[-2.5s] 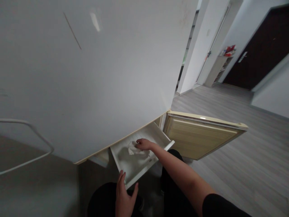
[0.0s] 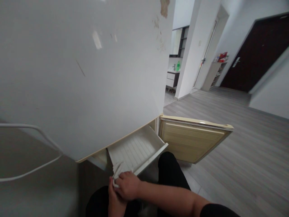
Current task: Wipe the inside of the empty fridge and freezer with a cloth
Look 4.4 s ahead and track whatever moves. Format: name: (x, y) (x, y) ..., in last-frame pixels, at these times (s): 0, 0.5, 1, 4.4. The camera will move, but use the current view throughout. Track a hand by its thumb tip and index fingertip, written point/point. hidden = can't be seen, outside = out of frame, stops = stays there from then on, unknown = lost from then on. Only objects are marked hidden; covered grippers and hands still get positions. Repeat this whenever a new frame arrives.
white cleaning cloth: (117, 173) (163, 143) (165, 144) (134, 188)
white plastic freezer drawer: (136, 154) (134, 155) (134, 154) (128, 145)
left hand: (128, 186)/(114, 177) (130, 190)/(123, 179) (147, 183)/(148, 168) (134, 184)/(131, 183)
right hand: (115, 192)/(118, 184) (163, 153)/(160, 147) (164, 151)/(163, 151) outside

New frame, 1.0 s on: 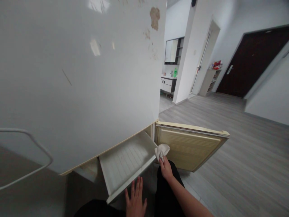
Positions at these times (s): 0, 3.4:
white cleaning cloth: (162, 151) (126, 203)
white plastic freezer drawer: (128, 163) (122, 153)
left hand: (141, 196)/(143, 179) (125, 198)/(123, 197)
right hand: (160, 159)/(159, 160) outside

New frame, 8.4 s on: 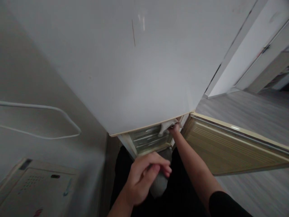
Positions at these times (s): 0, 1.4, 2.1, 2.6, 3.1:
white cleaning cloth: hidden (191, 159) (171, 159) (172, 160) (157, 166)
white plastic freezer drawer: (149, 143) (157, 149) stops
left hand: (158, 163)/(168, 163) (161, 163)/(162, 164) (170, 161)/(170, 160) (177, 173)/(175, 172) (170, 167)/(172, 160)

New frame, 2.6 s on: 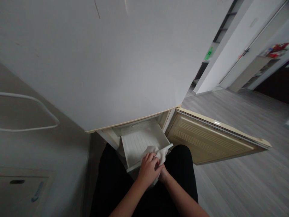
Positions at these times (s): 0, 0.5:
white cleaning cloth: (157, 155) (141, 162)
left hand: (161, 167)/(159, 166) (155, 162)/(157, 155)

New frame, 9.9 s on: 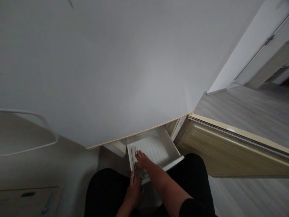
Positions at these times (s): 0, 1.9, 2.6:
white cleaning cloth: (134, 156) (154, 170) (163, 138)
white plastic freezer drawer: (154, 154) (151, 156) (148, 156)
left hand: (140, 194)/(141, 178) (142, 188)/(144, 179) (139, 184)/(142, 175)
right hand: (134, 165)/(135, 154) (155, 171)/(157, 171) (167, 146)/(163, 143)

